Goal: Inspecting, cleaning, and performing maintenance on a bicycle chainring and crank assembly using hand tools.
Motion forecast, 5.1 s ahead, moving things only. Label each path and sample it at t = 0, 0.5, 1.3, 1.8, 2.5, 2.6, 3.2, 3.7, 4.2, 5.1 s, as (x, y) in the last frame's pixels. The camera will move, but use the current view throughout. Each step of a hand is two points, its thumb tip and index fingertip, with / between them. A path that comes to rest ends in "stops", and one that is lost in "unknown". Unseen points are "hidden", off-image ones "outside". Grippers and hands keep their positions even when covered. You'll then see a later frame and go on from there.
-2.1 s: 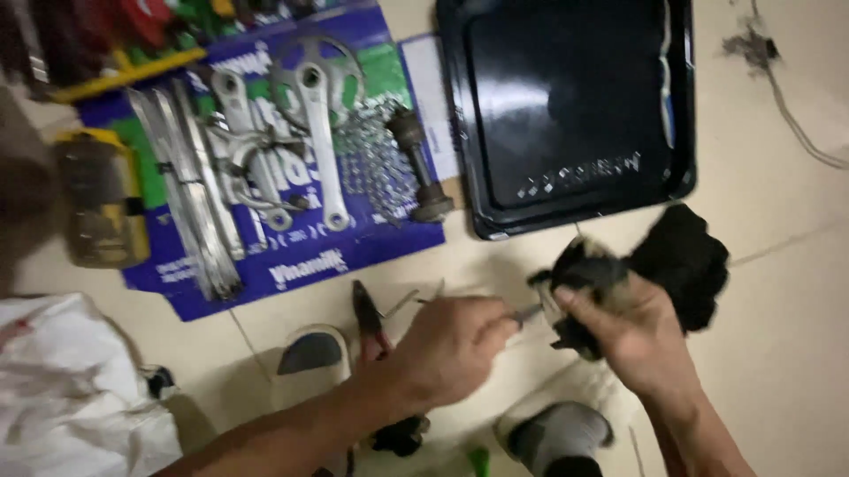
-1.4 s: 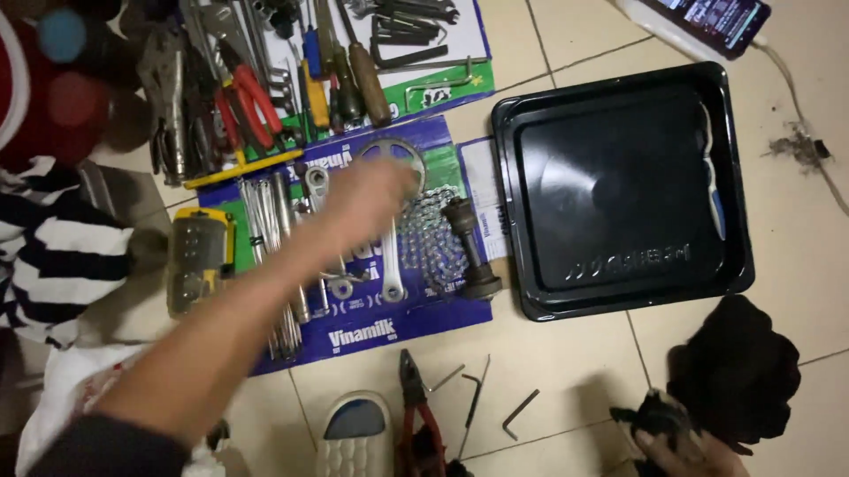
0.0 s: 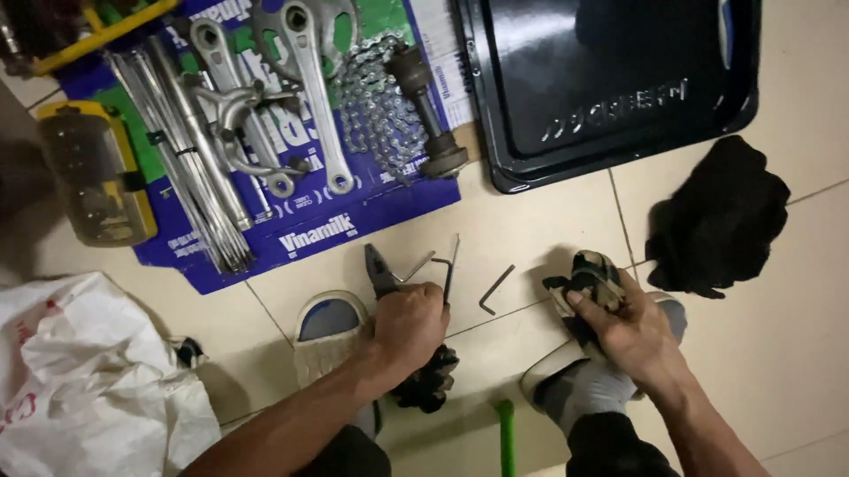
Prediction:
dirty black and beige work glove used as a rag: (589, 294) (573, 290) (558, 299) (571, 319) (620, 318) (601, 308) (559, 324) (584, 277) (593, 290) (548, 297)
brown hex key: (496, 289) (502, 285) (506, 309) (509, 277) (507, 271) (522, 283) (512, 278) (533, 259) (418, 214) (447, 253)
left hand: (444, 306)/(427, 311) (480, 305)/(464, 298) (486, 301)/(484, 293) (485, 275)/(491, 265) (478, 277)/(484, 274) (486, 283)/(493, 278) (531, 292)/(533, 281) (519, 279)/(525, 273) (421, 236)/(421, 207) (441, 259)/(442, 255)
right hand: (559, 302)/(576, 291) (551, 299)/(563, 293) (552, 313)/(554, 306) (581, 344)/(572, 322) (604, 334)/(593, 303) (579, 330)/(578, 285) (551, 312)/(546, 309) (576, 302)/(564, 252) (588, 284)/(578, 279) (537, 305)/(535, 310)

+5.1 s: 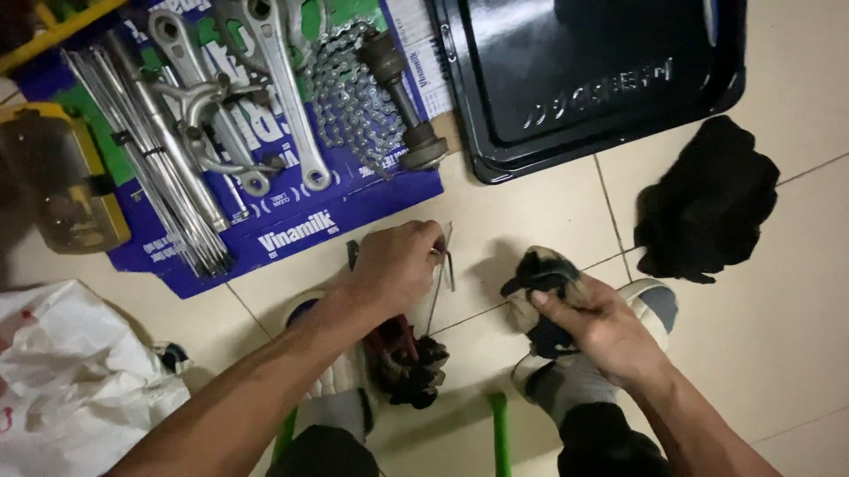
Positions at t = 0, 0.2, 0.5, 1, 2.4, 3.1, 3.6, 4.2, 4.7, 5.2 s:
dirty black and beige work glove used as a rag: (544, 294) (510, 289) (518, 318) (518, 318) (568, 288) (573, 310) (570, 302) hidden hidden (574, 305)
brown hex key: (438, 252) (452, 267) (460, 274) (470, 296) (479, 286) (465, 239) hidden hidden hidden hidden
black hex key: (450, 270) hidden hidden hidden (493, 327) (423, 302) (375, 263) hidden hidden hidden
left hand: (433, 258)/(433, 253) (458, 278)/(463, 278) (474, 293)/(478, 280) (484, 319)/(492, 309) (489, 306)/(494, 290) (448, 262)/(473, 237) (375, 190)/(388, 165) outside outside (291, 63)/(287, 80)
right hand: (533, 303)/(530, 308) (501, 302)/(502, 303) (511, 332)/(501, 319) (535, 353)/(530, 330) (568, 324)/(548, 260) (567, 305)/(573, 314) (570, 334)/(556, 305) unknown

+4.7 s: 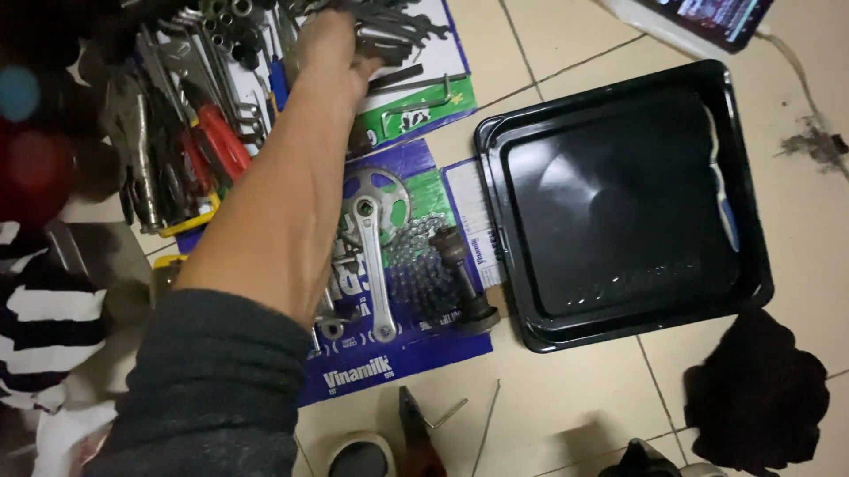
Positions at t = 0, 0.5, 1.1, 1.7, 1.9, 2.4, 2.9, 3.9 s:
dirty black and beige work glove used as a rag: hidden outside outside (576, 475) (608, 467) outside outside outside
small silver hex key: (450, 412) (450, 412) (467, 407) (569, 448) (580, 461) outside outside hidden
left hand: (339, 15)/(350, 10) (408, 257)/(402, 265) (454, 428)/(445, 425) outside outside outside outside outside

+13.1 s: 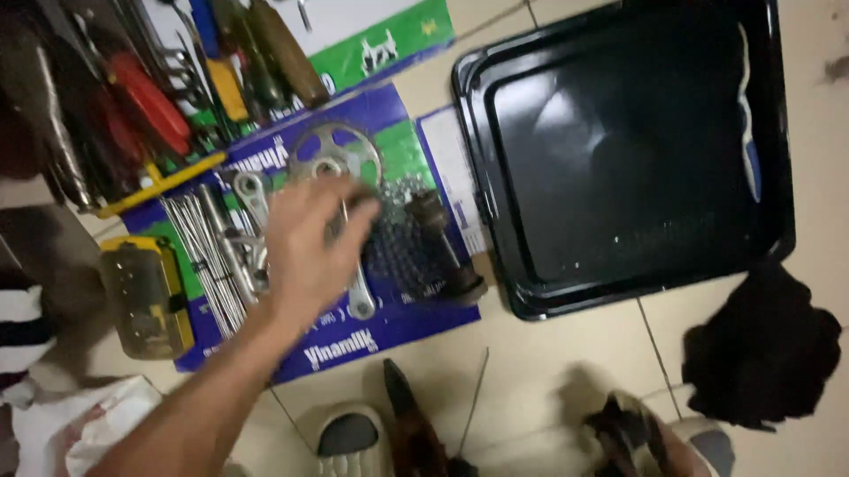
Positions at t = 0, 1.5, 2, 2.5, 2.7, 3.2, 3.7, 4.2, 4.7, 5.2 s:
dirty black and beige work glove used as a rag: (626, 435) (500, 426) (635, 399) (794, 432) (764, 417) outside (728, 394) outside outside (784, 385)
black cloth: (761, 350) (761, 350) (761, 350) (761, 350) (794, 345) (630, 408) (528, 399) stops
thin metal spoke: (475, 400) (439, 419) (470, 418) (479, 396) (479, 402) (485, 413) hidden hidden hidden hidden
left hand: (374, 206)/(367, 188) (457, 474)/(445, 457) outside/(466, 475) (482, 468)/(467, 453) (482, 468)/(467, 460) (491, 467)/(473, 447) (473, 459)/(461, 447) (467, 459)/(463, 439) (463, 438)/(462, 419) (449, 460)/(443, 449)
right hand: (615, 448)/(617, 401) (510, 456)/(510, 436) (646, 434)/(654, 415) (785, 458)/(843, 416) (760, 437)/(828, 391) outside (731, 435)/(743, 400) outside outside (781, 407)/(823, 393)

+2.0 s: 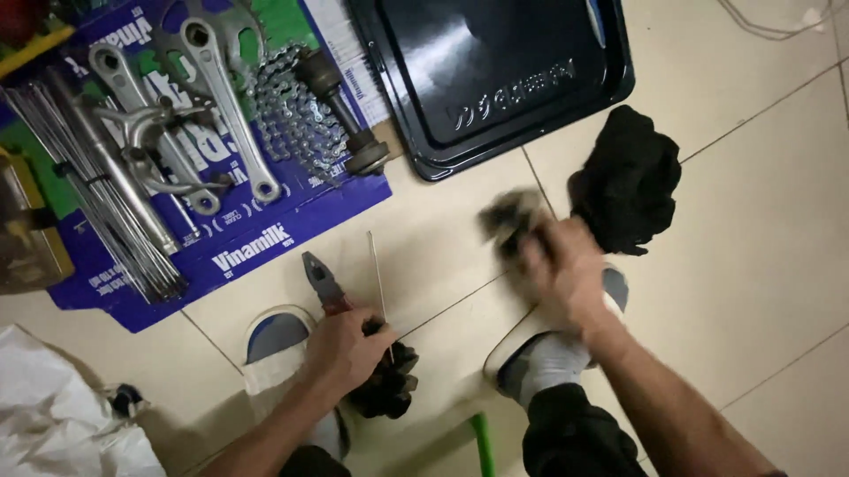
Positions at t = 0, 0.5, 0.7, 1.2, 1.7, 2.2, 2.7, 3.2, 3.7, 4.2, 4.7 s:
dirty black and beige work glove used as a rag: (515, 223) (624, 205) (608, 215) (560, 287) (582, 202) (691, 110) (683, 167) (623, 197) (584, 228) (515, 252) (442, 243)
black cloth: (626, 180) (626, 180) (628, 168) (510, 225) (433, 265) stops
red-handled pliers: (330, 294) (330, 294) (330, 294) (330, 294) (330, 294) (330, 294) (330, 294) (321, 293) (329, 312) (363, 305) (462, 326)
left hand: (390, 334)/(381, 336) (395, 327)/(383, 323) (395, 326)/(382, 327) (400, 313)/(385, 311) (387, 321)/(376, 319) (381, 324)/(378, 314) (379, 320)/(378, 307) (360, 317)/(355, 314) (339, 316)/(310, 309) (362, 318)/(358, 316) (416, 297)/(434, 283)
right hand: (526, 248)/(531, 232) (620, 227)/(652, 180) (607, 230)/(647, 182) (558, 310)/(554, 250) (588, 234)/(594, 205) (681, 149)/(701, 118) (679, 170)/(685, 168) (622, 213)/(648, 197) (586, 249)/(597, 228) (550, 284)/(566, 282) (447, 281)/(442, 265)

